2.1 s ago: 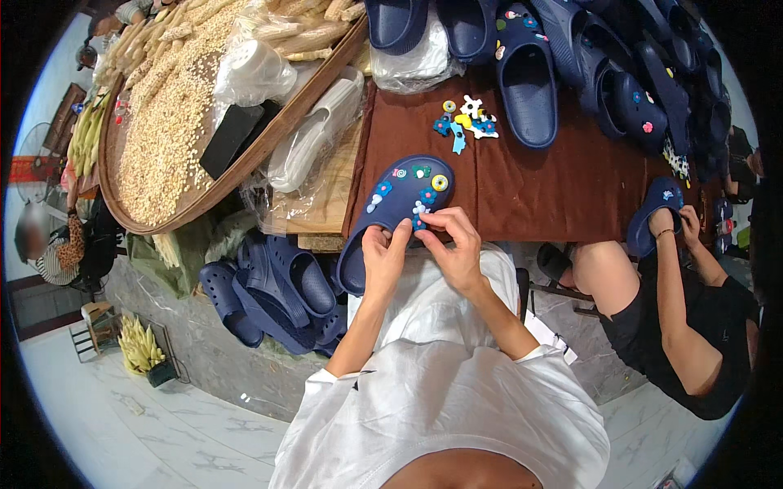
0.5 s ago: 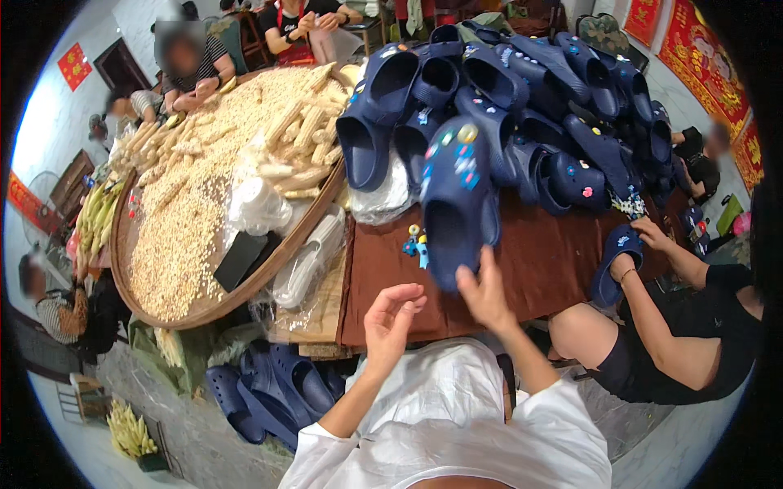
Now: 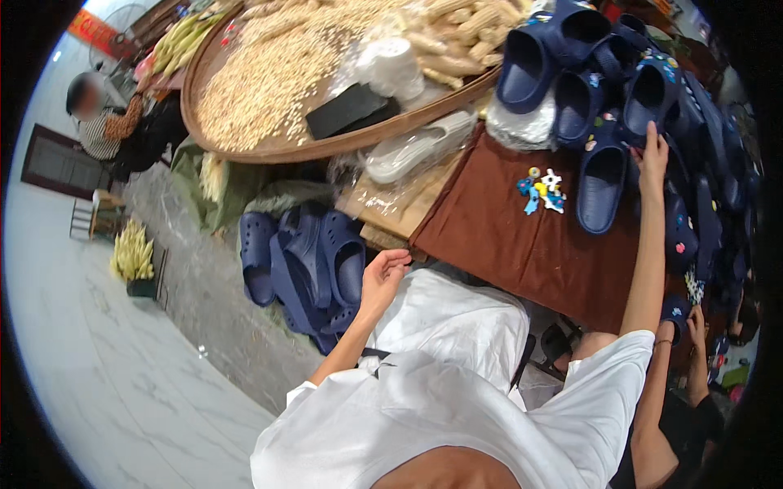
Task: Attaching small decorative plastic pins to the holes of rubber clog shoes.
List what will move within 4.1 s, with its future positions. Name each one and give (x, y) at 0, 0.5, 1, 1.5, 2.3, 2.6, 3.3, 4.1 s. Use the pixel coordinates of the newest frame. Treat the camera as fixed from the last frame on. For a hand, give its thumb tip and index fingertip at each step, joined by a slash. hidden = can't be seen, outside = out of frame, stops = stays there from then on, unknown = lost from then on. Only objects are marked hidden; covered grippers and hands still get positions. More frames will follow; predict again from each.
navy clog with flower charms: (651, 95) (641, 101) (633, 130) stops
navy clog with name banner and heart: (344, 257) (344, 257) (336, 242) (317, 239) (483, 240) (482, 238) (479, 239) (477, 245)
blue ALICE banner charm: (532, 202) (532, 202) (532, 202) (532, 202) (532, 220) (532, 222) (502, 236) (499, 250)
left hand: (400, 266)/(405, 253) (367, 256)/(367, 249) (332, 230)/(342, 237) (296, 257)/(303, 257) (442, 253)/(455, 256) (457, 253)/(464, 255) (474, 259)/(478, 252) (475, 273)/(473, 258)
right hand: (650, 122)/(649, 130) (637, 132)/(652, 139) (540, 215)/(549, 196) (529, 194)/(543, 178) (526, 229)/(538, 222) (526, 224)/(537, 221) (500, 256)/(505, 247) (498, 256)/(498, 250)

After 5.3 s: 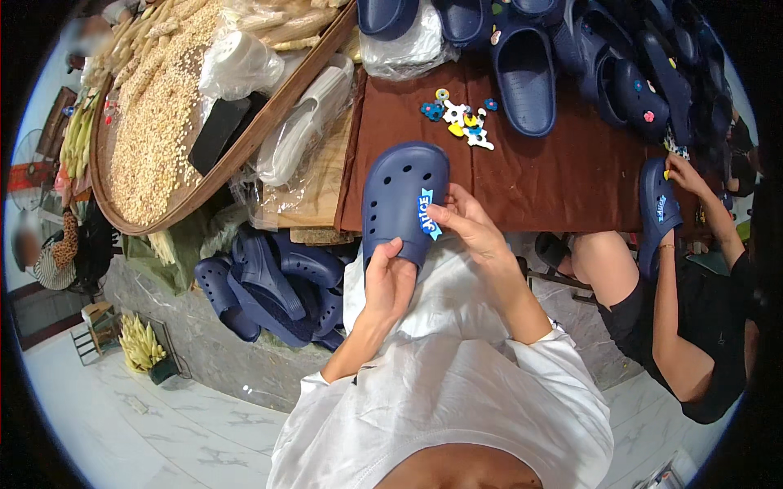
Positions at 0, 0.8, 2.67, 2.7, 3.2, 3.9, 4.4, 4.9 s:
navy clog with name banner and heart: (403, 210) (398, 212) (378, 228) (378, 229) (371, 232) (384, 226) (381, 232) (382, 224)
blue ALICE banner charm: (427, 214) (423, 211) (424, 232) (424, 232) (416, 240) (417, 238) (423, 240) (415, 229)
yellow heart charm: (456, 130) (456, 130) (431, 198) (431, 198) (427, 210) (426, 203) stops
left hand: (397, 241)/(405, 214) (400, 232)/(403, 214) (400, 254)/(402, 235) (400, 257)/(402, 236) (395, 260)/(393, 236) (385, 261)/(394, 212) (398, 274)/(403, 247) (392, 231)/(393, 215)
right hand: (427, 209)/(431, 185) (457, 166)/(461, 155) (432, 203)/(439, 178) (432, 203)/(439, 177) (427, 214)/(429, 176) (430, 207)/(432, 169) (429, 207)/(430, 167) (434, 201)/(439, 172)

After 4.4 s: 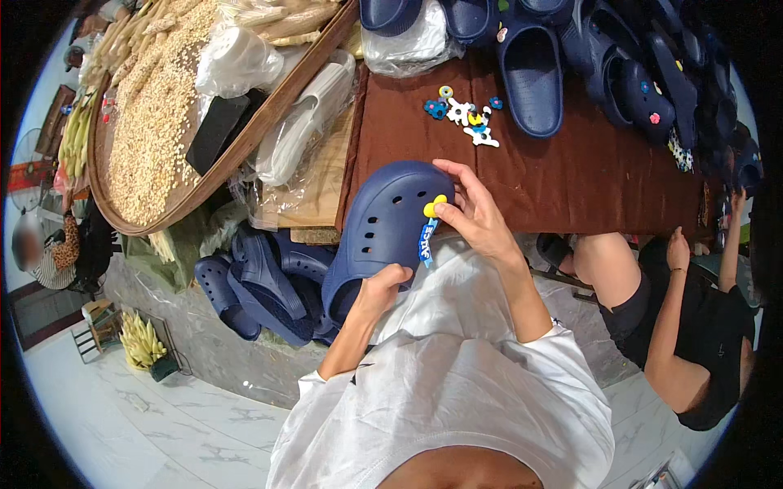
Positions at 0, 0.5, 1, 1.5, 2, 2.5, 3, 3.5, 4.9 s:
navy clog with name banner and heart: (384, 232) (385, 224) (386, 222) (385, 221) (385, 221) (384, 218) (394, 230) (407, 234) (406, 228)
blue ALICE banner charm: (427, 241) (419, 230) (418, 230) (418, 227) (424, 226) (420, 225) (442, 248) (444, 263) (440, 252)
yellow heart charm: (433, 207) (434, 201) (438, 204) (436, 202) (440, 204) (437, 195) hidden hidden (465, 230)
white cartoon puppy charm: (459, 111) (459, 111) (459, 111) (459, 111) (459, 111) (459, 111) (407, 194) (412, 220) (402, 213)
left hand: (401, 275)/(406, 248) (395, 232)/(396, 214) (419, 244)/(406, 210) (418, 236)/(407, 205) (418, 237)/(406, 209) (389, 228)/(388, 209) (406, 224)/(414, 211) (402, 213)/(419, 211) (396, 217)/(404, 211)
right hand: (434, 208)/(435, 167) (438, 201)/(444, 171) (425, 216)/(450, 171) (423, 215)/(452, 168) (451, 177)/(458, 158) (461, 120)/(470, 103) (434, 197)/(432, 188) (434, 237)/(427, 223) (480, 186)/(478, 177)

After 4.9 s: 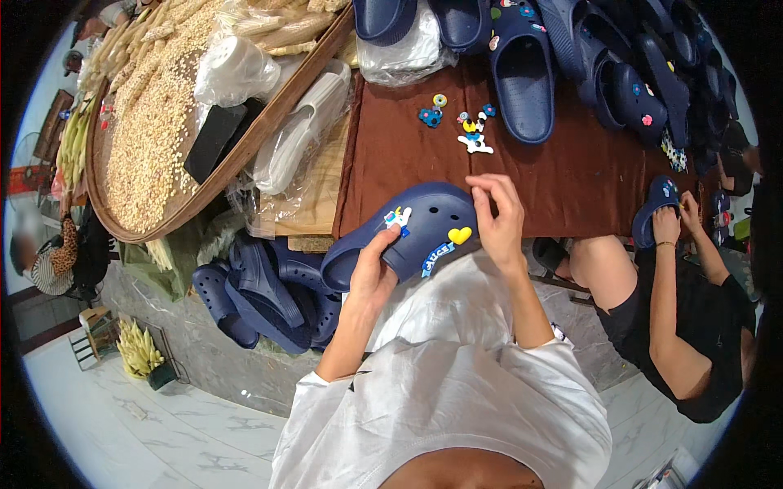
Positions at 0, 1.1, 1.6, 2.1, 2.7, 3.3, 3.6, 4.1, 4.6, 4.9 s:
navy clog with name banner and heart: (403, 235) (403, 232) (395, 240) (388, 240) (399, 239) (391, 244) (391, 246) (389, 243) (381, 245) (379, 246)
white cartoon puppy charm: (398, 220) (394, 219) (394, 229) (392, 237) (388, 232) (384, 229) (386, 229) (386, 225) (391, 225) (392, 224)
blue flower charm: hidden (464, 177) (448, 216) (447, 218) (445, 215) (439, 216) (441, 215) (442, 215) (447, 221) (450, 225)
round yellow ring charm: (470, 126) (470, 126) (470, 126) (470, 126) (470, 126) (470, 126) (468, 124) (451, 153) (430, 211) (431, 210)
left hand: (393, 224)/(400, 218) (385, 234)/(410, 208) (391, 255)/(410, 218) (397, 274)/(408, 226) (390, 263)/(408, 221) (390, 249)/(399, 223) (392, 244)/(401, 225) (391, 242)/(400, 221) (402, 242)/(411, 219) (401, 241)/(410, 218)
right hand: (474, 192)/(472, 183) (467, 177)/(471, 173) (452, 217)/(461, 199) (450, 219)/(451, 184) (447, 221)/(450, 187) (471, 176)/(468, 164) (464, 134)/(467, 118) (460, 156)/(459, 150) (439, 209)/(431, 201) (438, 214)/(434, 203)

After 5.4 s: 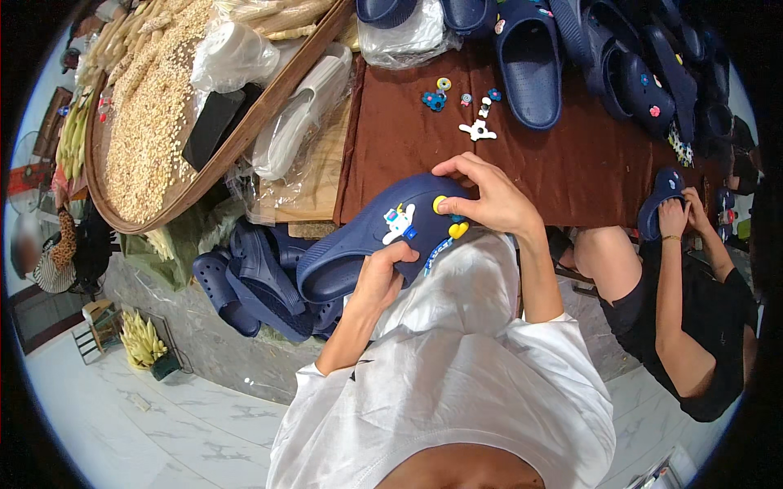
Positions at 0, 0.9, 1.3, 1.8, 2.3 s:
navy clog with name banner and heart: (382, 236) (386, 236) (381, 237) (382, 242) (388, 219)
blue ALICE banner charm: (436, 256) (430, 245) (428, 251) (424, 256) (431, 235)
yellow heart charm: (458, 230) (448, 219) (447, 227) (442, 230) (451, 208)
white cartoon puppy charm: (399, 222) (384, 213) (384, 220) (379, 225) (382, 203)
blue flower charm: (458, 218) (441, 199) (442, 209) (435, 211) (444, 188)
round yellow ring charm: (440, 204) (423, 192) (425, 200) (420, 203) (423, 180)
left hand: (409, 254)/(414, 231) (384, 241)/(407, 200) (385, 251)/(407, 208) (384, 250)/(402, 212) (386, 226)/(402, 198)
right hand: (441, 208)/(439, 175) (445, 202)/(440, 174) (446, 211)/(434, 180) (442, 215)/(431, 182) (442, 191)/(435, 157)

